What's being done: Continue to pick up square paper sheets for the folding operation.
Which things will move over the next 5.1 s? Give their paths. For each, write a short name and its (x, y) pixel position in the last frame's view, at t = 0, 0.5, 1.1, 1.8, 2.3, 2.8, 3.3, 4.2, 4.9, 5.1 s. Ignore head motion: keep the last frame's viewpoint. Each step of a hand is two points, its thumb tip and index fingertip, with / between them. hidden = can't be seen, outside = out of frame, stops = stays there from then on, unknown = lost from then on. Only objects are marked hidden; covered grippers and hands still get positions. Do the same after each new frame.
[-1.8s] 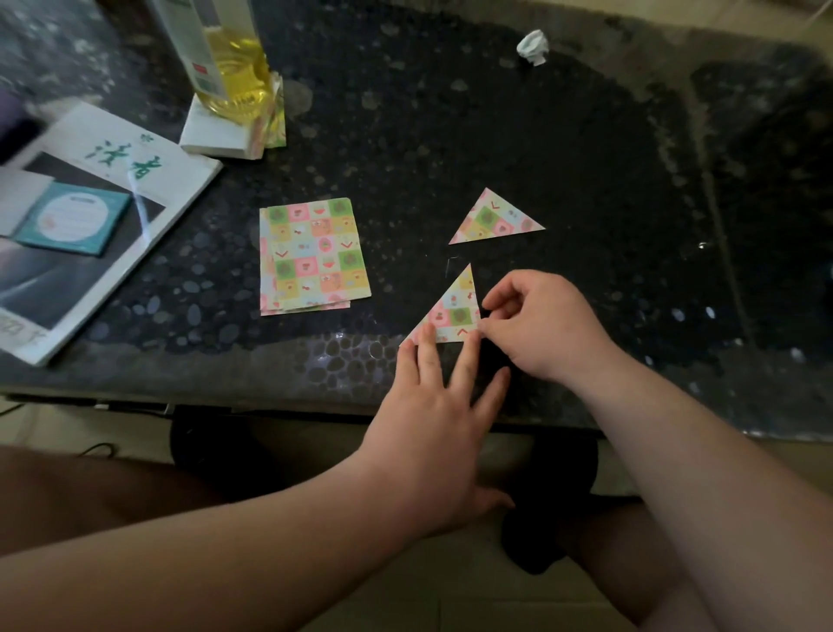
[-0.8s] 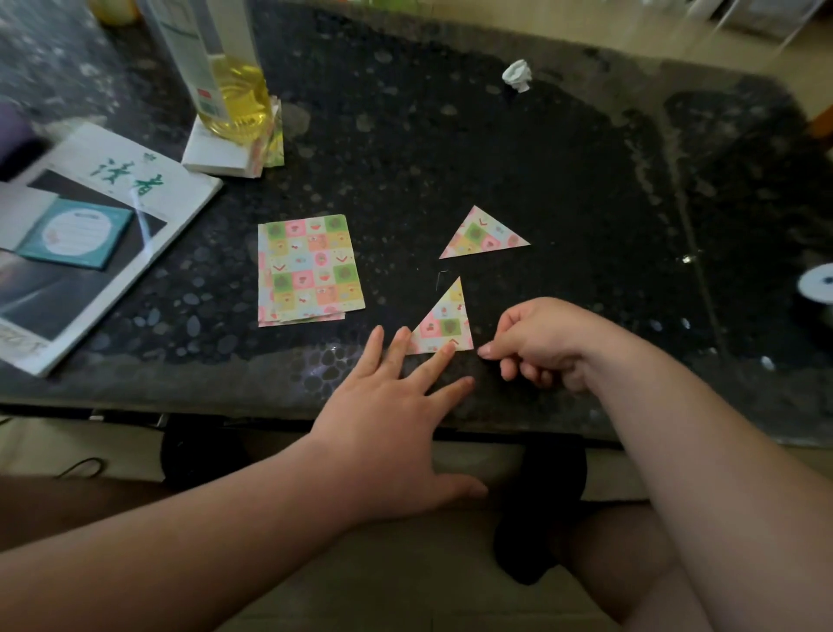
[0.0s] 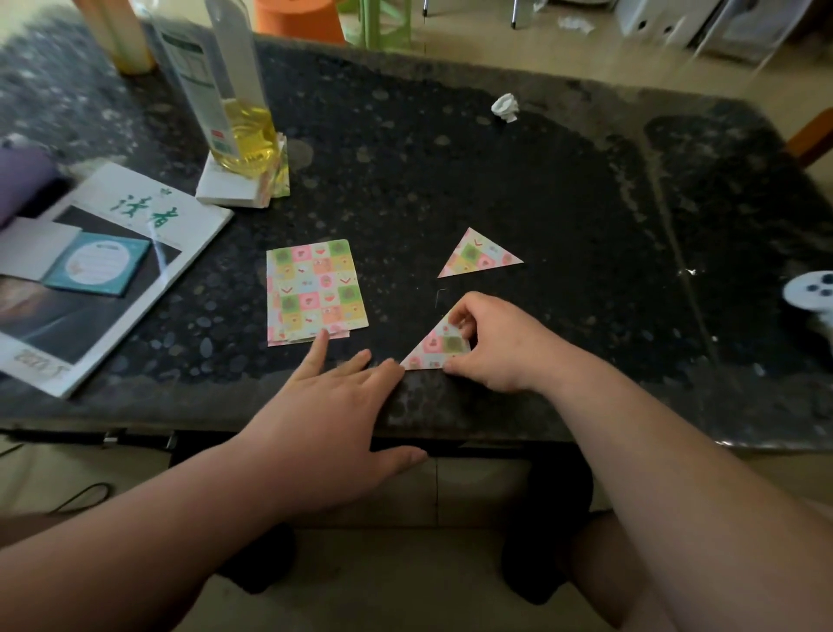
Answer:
patterned paper folded into a triangle: (440, 345) (442, 323) (475, 308) (484, 310) (465, 340) (437, 339) (427, 337) (420, 345) stops
left hand: (435, 442)/(417, 352) (421, 336)/(433, 334) (442, 344)/(458, 306) (442, 313)/(445, 282) (454, 329)/(450, 301) (415, 327)/(391, 310) (410, 346)/(410, 337) (406, 370)/(396, 381) (473, 479)/(451, 372) (475, 469)/(451, 366)
right hand: (436, 363)/(447, 324) (470, 354)/(460, 351) (526, 316)/(512, 290) (486, 318)/(516, 246) (465, 327)/(485, 260) (474, 349)/(466, 336) (456, 378)/(449, 372) (440, 348)/(442, 311) (423, 343)/(436, 318) (428, 340)/(440, 315)

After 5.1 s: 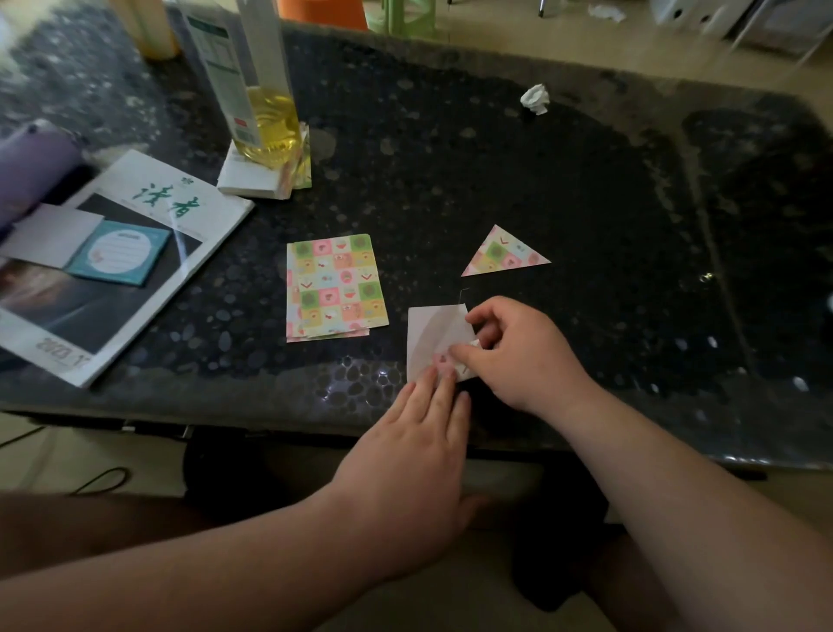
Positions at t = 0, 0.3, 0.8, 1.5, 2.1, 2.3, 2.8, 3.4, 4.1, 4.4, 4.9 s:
patterned paper folded into a triangle: (439, 343) (442, 345) (446, 346) (440, 345) (444, 346) (443, 345) (454, 348) (502, 262) (490, 232) (464, 206) (431, 228)
left hand: (497, 479)/(475, 370) (510, 487)/(501, 389) (531, 485)/(523, 381) (517, 538)/(500, 403) (484, 436)/(459, 365) (460, 425)/(422, 383) (437, 360)/(425, 363) (475, 299)/(469, 283) (483, 289)/(488, 298) (472, 263)/(467, 277) (484, 279)/(487, 303)
right hand: (451, 342)/(463, 315) (475, 357)/(488, 335) (474, 352)/(508, 360) (452, 365)/(481, 369) (481, 372)/(512, 373) (484, 372)/(509, 376) (456, 362)/(483, 350) (484, 285)/(479, 282) (510, 258)/(490, 273) (459, 306)/(451, 315) (481, 289)/(475, 321)

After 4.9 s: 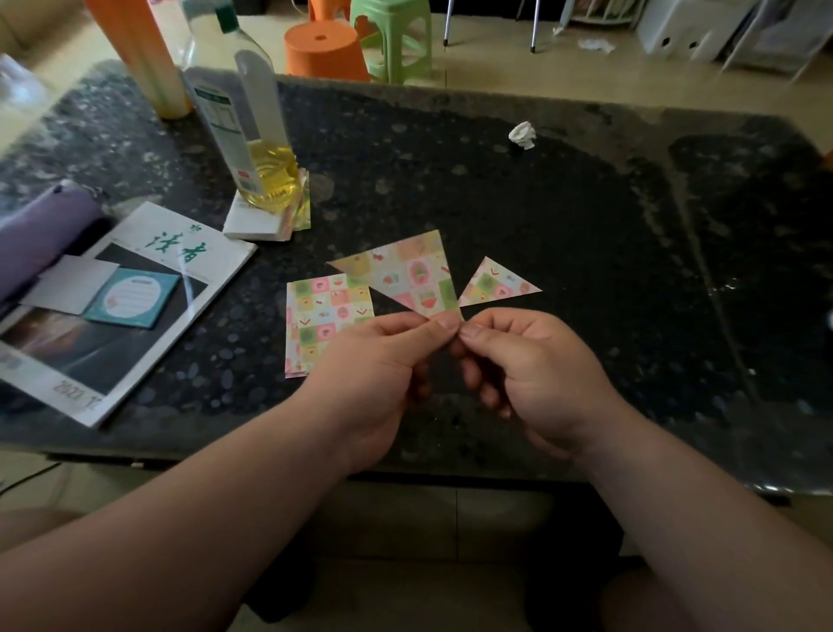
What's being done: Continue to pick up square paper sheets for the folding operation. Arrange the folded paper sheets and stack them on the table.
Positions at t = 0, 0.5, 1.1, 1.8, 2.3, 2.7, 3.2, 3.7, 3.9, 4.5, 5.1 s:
patterned paper folded into a triangle: (411, 271) (416, 273) (432, 277) (456, 270) (454, 274) (449, 313) (430, 337) (410, 330) (410, 333) (460, 320) (414, 418)
left hand: (462, 318)/(466, 340) (406, 286)/(399, 293) (377, 263)/(385, 289) (382, 275)/(379, 261) (368, 270)/(360, 256) (405, 327)/(396, 285) (450, 384)/(448, 378) (422, 378)/(422, 371) (424, 382)/(427, 378) (369, 333)/(317, 352) (463, 366)/(467, 380)
right hand: (463, 325)/(456, 357) (459, 322)/(457, 359) (490, 322)/(484, 363) (503, 313)/(493, 348) (502, 315)/(486, 347) (481, 331)/(486, 359) (455, 381)/(461, 388) (532, 345)/(535, 361) (490, 372)/(495, 370) (500, 348)/(512, 380) (469, 379)/(480, 402)

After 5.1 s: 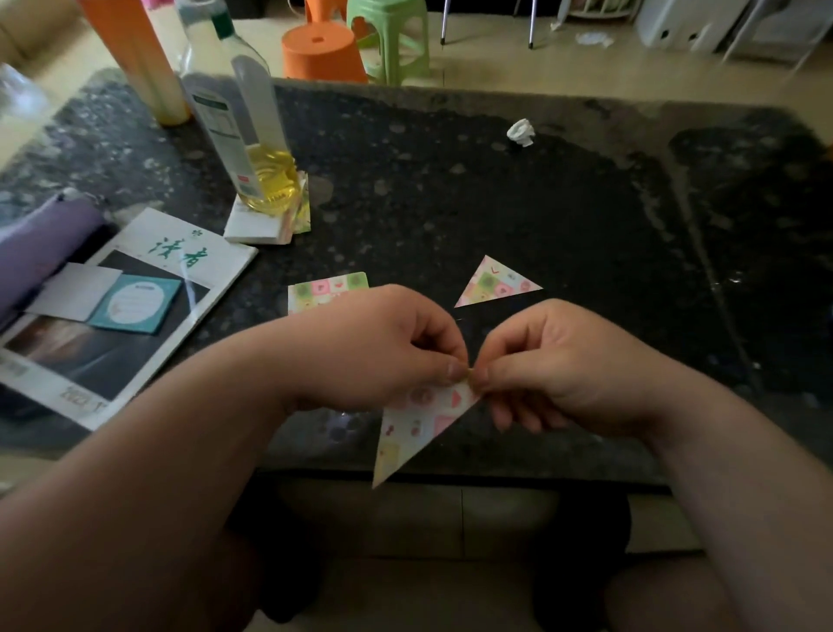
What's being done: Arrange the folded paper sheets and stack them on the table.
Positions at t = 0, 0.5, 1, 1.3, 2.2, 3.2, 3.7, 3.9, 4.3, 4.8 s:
patterned paper folded into a triangle: (415, 418) (379, 390) (443, 408) (523, 328) (443, 320) (437, 321) (452, 331) (445, 323) (490, 269) (489, 268)
patterned paper sheet with white back: (325, 289) (325, 289) (325, 289) (325, 289) (325, 289) (325, 289) (325, 289) (325, 289) (325, 289) (345, 306)
left hand: (464, 366)/(467, 380) (428, 343)/(425, 358) (437, 360)/(437, 378) (350, 323)/(355, 337) (444, 344)/(447, 250) (440, 322)/(452, 319) (405, 310)/(451, 296) (406, 292)/(446, 289) (386, 255)/(394, 244) (347, 325)/(328, 275)
right hand: (470, 379)/(481, 402) (554, 336)/(554, 365) (471, 358)/(483, 391) (571, 286)/(573, 322) (475, 328)/(473, 306) (451, 303)/(460, 319) (482, 313)/(474, 334) (493, 313)/(486, 312) (530, 269)/(556, 268) (424, 309)/(428, 310)

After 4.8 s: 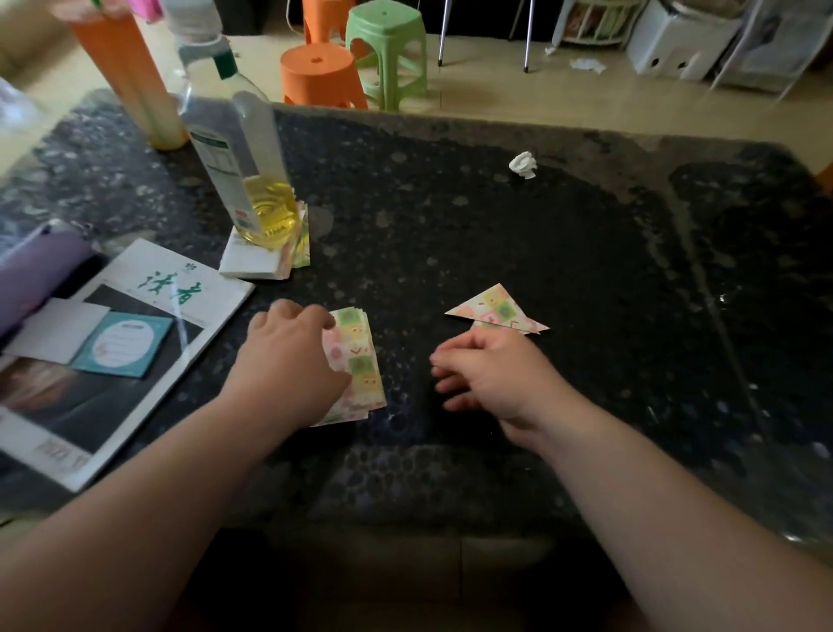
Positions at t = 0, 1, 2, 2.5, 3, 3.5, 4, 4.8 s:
patterned paper sheet with white back: (349, 358) (324, 361) (336, 342) (440, 381) (484, 471) (467, 450) (470, 451) (456, 448)
left hand: (348, 372)/(329, 317) (324, 355)/(287, 295) (337, 297)/(346, 307) (434, 399)/(434, 400) (482, 514)/(484, 514) (460, 474)/(468, 479) (462, 439)/(461, 443) (517, 593)/(484, 468)
right hand: (431, 358)/(434, 358) (367, 357)/(359, 356) (349, 327)/(367, 310) (481, 385)/(466, 371) (515, 496)/(502, 488) (493, 488)/(489, 482) (497, 450)/(506, 418) (489, 441)/(507, 422)

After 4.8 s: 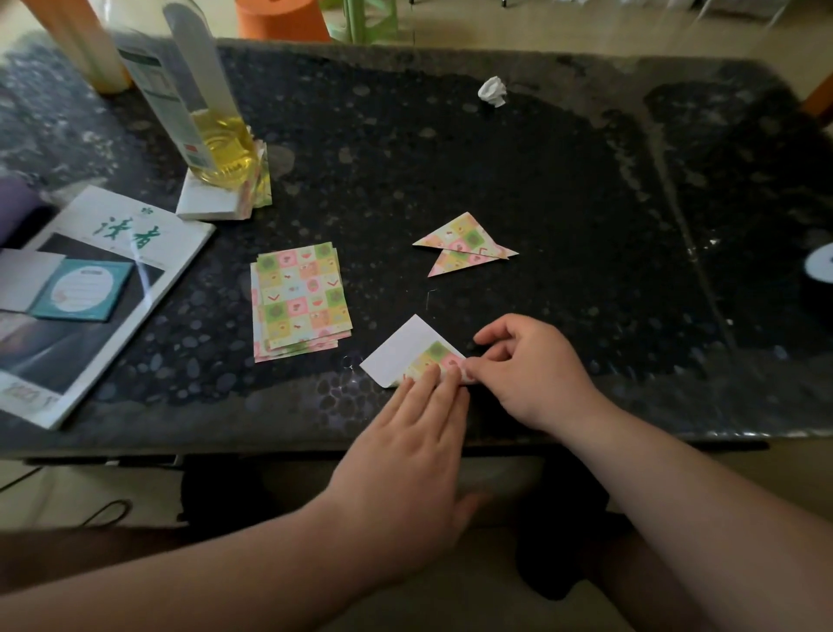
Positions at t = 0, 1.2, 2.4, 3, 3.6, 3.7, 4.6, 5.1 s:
left hand: (484, 490)/(452, 385) (493, 464)/(463, 360) (496, 460)/(468, 357) (496, 455)/(469, 351) (496, 457)/(470, 352) (496, 457)/(470, 352) (502, 456)/(480, 352) (509, 456)/(490, 356)
right hand: (457, 360)/(474, 341) (469, 363)/(477, 353) (475, 353)/(454, 305) (476, 350)/(454, 305) (472, 352)/(452, 308) (472, 353)/(452, 307) (513, 367)/(501, 376) (498, 369)/(496, 384)

